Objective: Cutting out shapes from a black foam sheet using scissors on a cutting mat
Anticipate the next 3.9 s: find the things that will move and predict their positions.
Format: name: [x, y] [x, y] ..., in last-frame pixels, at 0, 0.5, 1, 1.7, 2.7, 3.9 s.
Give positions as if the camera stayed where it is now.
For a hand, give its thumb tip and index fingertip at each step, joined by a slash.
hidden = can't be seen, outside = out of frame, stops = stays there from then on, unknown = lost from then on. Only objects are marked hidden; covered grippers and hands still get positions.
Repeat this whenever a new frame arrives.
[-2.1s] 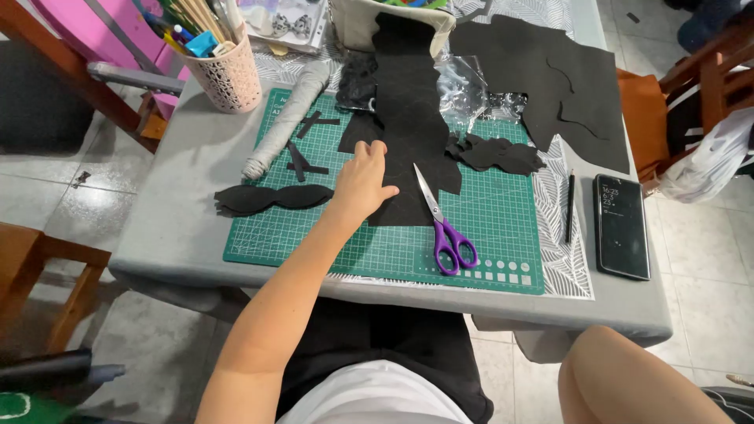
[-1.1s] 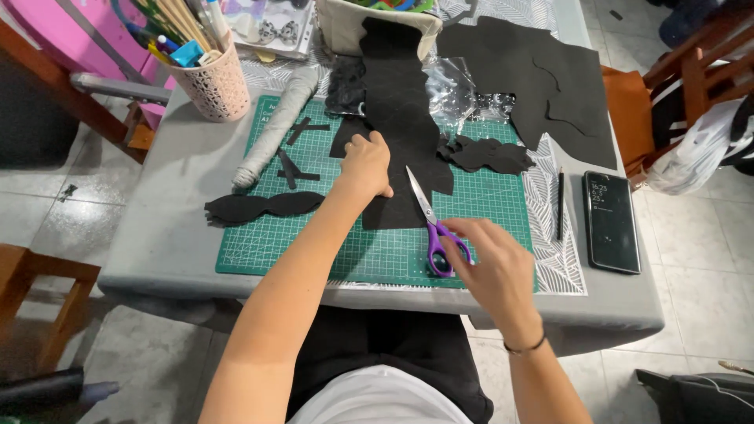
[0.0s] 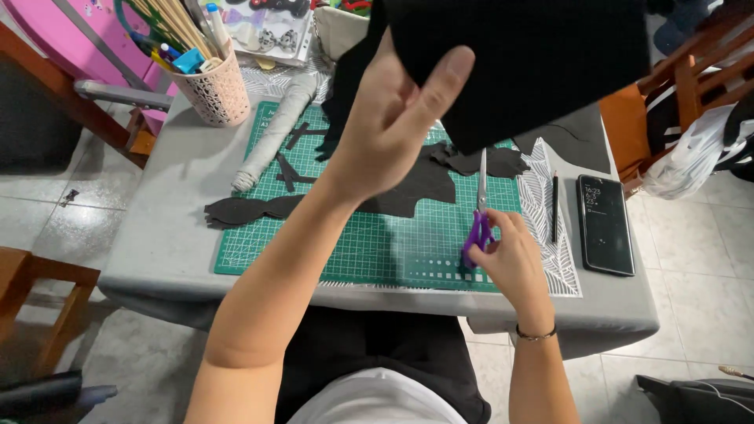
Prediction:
black foam sheet with traced outlines: [507, 65] [409, 212] [394, 224] [386, 221] [391, 223] [390, 247]
purple-handled scissors: [481, 210] [485, 233] [479, 229] [424, 288] [430, 292] [439, 291]
left hand: [466, 70]/[441, 95] [410, 232]/[398, 212] [417, 246]/[410, 246] [414, 246]/[390, 206] [421, 251]/[404, 213] [428, 265]/[428, 253]
right hand: [469, 240]/[479, 215] [448, 255]/[462, 248] [438, 250]/[455, 246] [407, 336]/[405, 316] [413, 335]/[417, 324] [415, 333]/[420, 320]

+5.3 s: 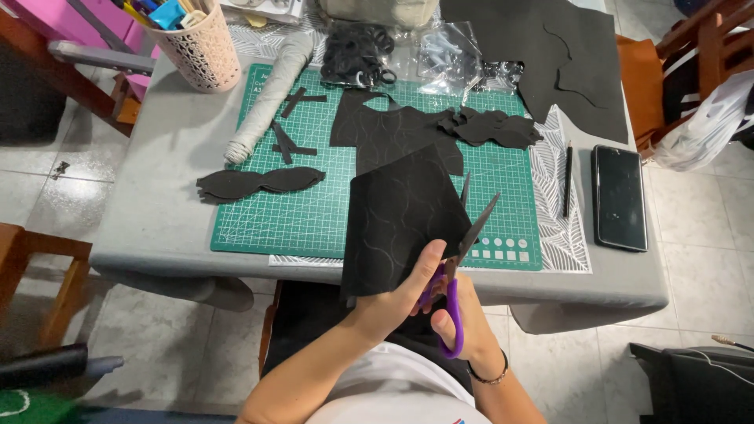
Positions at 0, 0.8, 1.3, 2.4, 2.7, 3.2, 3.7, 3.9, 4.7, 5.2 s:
black foam sheet with traced outlines: [401, 221] [399, 215] [398, 212] [402, 208] [405, 211] [406, 212] [409, 214] [411, 215] [414, 221] [418, 222]
purple-handled scissors: [452, 269] [453, 269] [454, 276] [456, 282] [459, 285] [461, 287] [464, 289] [467, 289] [476, 294] [480, 293]
left hand: [442, 244]/[425, 291] [443, 239]/[425, 294] [432, 244]/[419, 222] [426, 245]/[396, 188] [430, 252]/[401, 193] [428, 255]/[401, 183] [429, 262]/[401, 181] [428, 265]/[405, 187] [429, 274]/[411, 191] [430, 276]/[415, 190]
right hand: [437, 319]/[417, 306] [441, 320]/[425, 301] [442, 320]/[436, 311] [452, 329]/[442, 319] [461, 334]/[443, 315] [469, 336]/[451, 324] [476, 340]/[460, 327] [480, 343]/[461, 327] [489, 350]/[482, 331] [494, 350]/[492, 329]

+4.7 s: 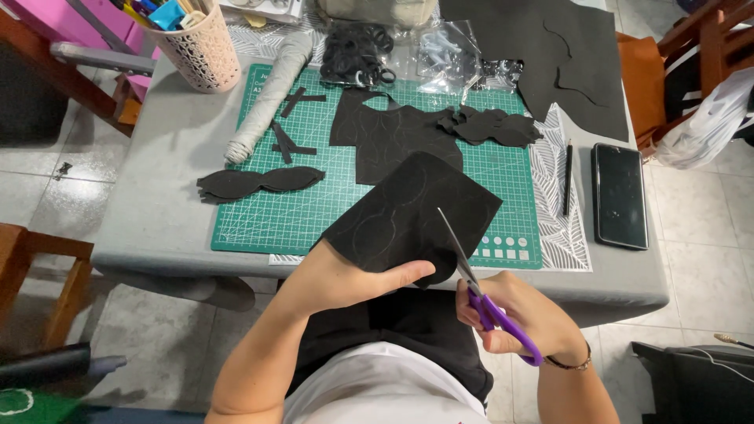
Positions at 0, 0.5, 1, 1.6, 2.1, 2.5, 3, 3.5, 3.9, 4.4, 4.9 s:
black foam sheet with traced outlines: [412, 218] [416, 219] [414, 213] [415, 220] [416, 222] [414, 223] [408, 226] [413, 245] [422, 260] [417, 265] [419, 267]
purple-handled scissors: [475, 290] [479, 290] [467, 278] [459, 280] [456, 286] [454, 290] [455, 290] [457, 288] [461, 295] [465, 302] [460, 301]
left hand: [427, 270]/[410, 188] [428, 272]/[414, 187] [431, 237]/[419, 204] [435, 246]/[433, 253] [438, 248]/[432, 260] [435, 249]/[424, 220] [408, 288]/[412, 249] [436, 198]/[436, 180] [444, 218]/[426, 230] [436, 224]/[423, 235] [439, 225]/[418, 242]
right hand: [487, 345]/[480, 327] [492, 345]/[491, 325] [445, 316]/[452, 310] [429, 310]/[436, 300] [423, 301]/[431, 303] [427, 304]/[431, 305] [429, 298]/[435, 300] [425, 306]/[436, 304] [420, 300]/[418, 301] [433, 313]/[424, 314] [433, 302]/[413, 315]

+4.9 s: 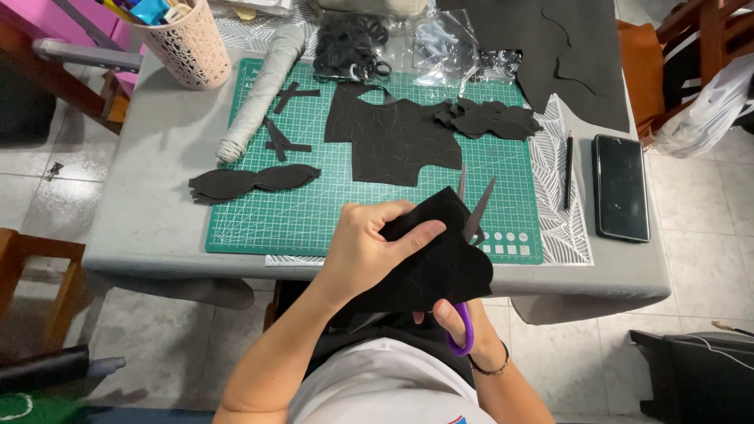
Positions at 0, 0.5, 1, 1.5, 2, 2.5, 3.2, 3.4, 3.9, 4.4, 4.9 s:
black foam sheet with traced outlines: [419, 269] [417, 271] [410, 272] [402, 278] [396, 282] [391, 285] [385, 294] [385, 294] stops
purple-handled scissors: [462, 302] [468, 305] [468, 266] [467, 271] [465, 277] [468, 281] [470, 282] [473, 284] [477, 283] [482, 283] [484, 281]
left hand: [440, 225]/[418, 242] [439, 228]/[429, 242] [437, 230]/[410, 251] [436, 235]/[388, 247] [437, 238]/[386, 247] [438, 245]/[390, 252] [441, 256]/[384, 248] [439, 260]/[393, 257] [441, 267]/[413, 270] [440, 268]/[411, 269] [440, 274]/[423, 271]
right hand: [434, 305]/[414, 316] [440, 312]/[424, 317] [442, 314]/[433, 319] [452, 319]/[446, 331] [457, 322]/[453, 328] [461, 324]/[457, 331] [479, 335]/[471, 323] [478, 336]/[474, 326] [494, 334]/[482, 321] [494, 338]/[497, 321] [497, 341]/[493, 315]

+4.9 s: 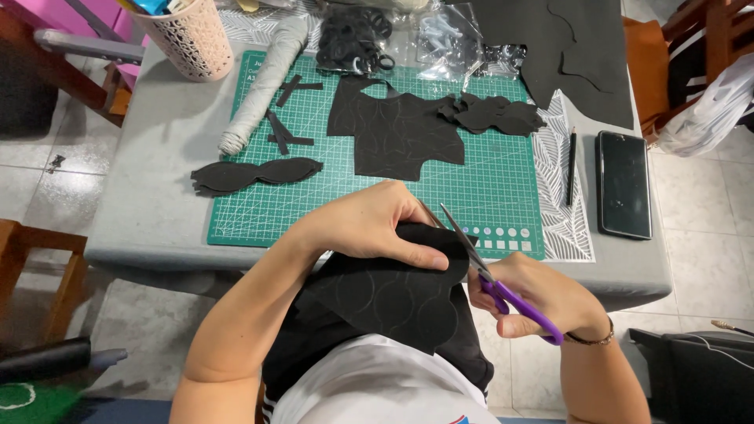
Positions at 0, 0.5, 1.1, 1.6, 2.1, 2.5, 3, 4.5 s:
black foam sheet with traced outlines: [389, 294] [391, 295] [399, 289] [410, 271] [418, 254] [355, 266] [367, 273] [400, 220]
purple-handled scissors: [487, 277] [491, 274] [483, 268] [476, 262] [476, 243] [516, 214] [537, 208] [528, 196]
thin black foam offcut: hidden hidden hidden hidden hidden [458, 197] [528, 207] [539, 208]
left hand: [443, 270]/[426, 267] [442, 268]/[431, 265] [455, 237]/[451, 247] [452, 224]/[451, 233] [458, 209]/[454, 217] [398, 220]/[393, 228] [409, 229]/[388, 242] [420, 222]/[411, 233]
right hand: [499, 336]/[495, 311] [495, 333]/[506, 309] [474, 316]/[484, 310] [446, 307]/[447, 304] [449, 281]/[452, 290] [478, 238]/[487, 237] [518, 232]/[543, 233] [468, 212]/[492, 226]

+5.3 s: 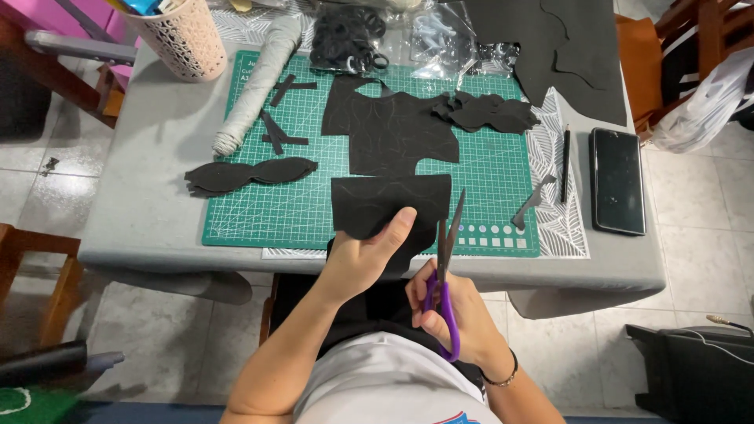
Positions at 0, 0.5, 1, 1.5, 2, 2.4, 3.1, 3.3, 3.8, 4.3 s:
black foam sheet with traced outlines: [386, 212] [387, 212] [389, 211] [390, 207] [394, 208] [395, 208] [396, 211] [400, 216] [401, 219] [405, 220]
purple-handled scissors: [442, 276] [444, 276] [445, 281] [448, 279] [449, 275] [451, 276] [453, 281] [456, 281] [458, 280] [463, 277]
left hand: [409, 218]/[414, 223] [409, 219]/[413, 230] [413, 222]/[416, 230] [414, 224]/[385, 245] [415, 232]/[416, 230] [417, 234]/[421, 226] [418, 239]/[415, 245] [421, 244]/[418, 246] [423, 248]/[401, 266] [427, 251]/[410, 268]
right hand: [424, 318]/[423, 303] [419, 315]/[429, 307] [423, 321]/[430, 312] [430, 326]/[428, 305] [426, 317]/[433, 299] [426, 319]/[436, 305] [423, 320]/[439, 314] [428, 323]/[440, 309] [426, 318]/[444, 313] [434, 320]/[445, 306]

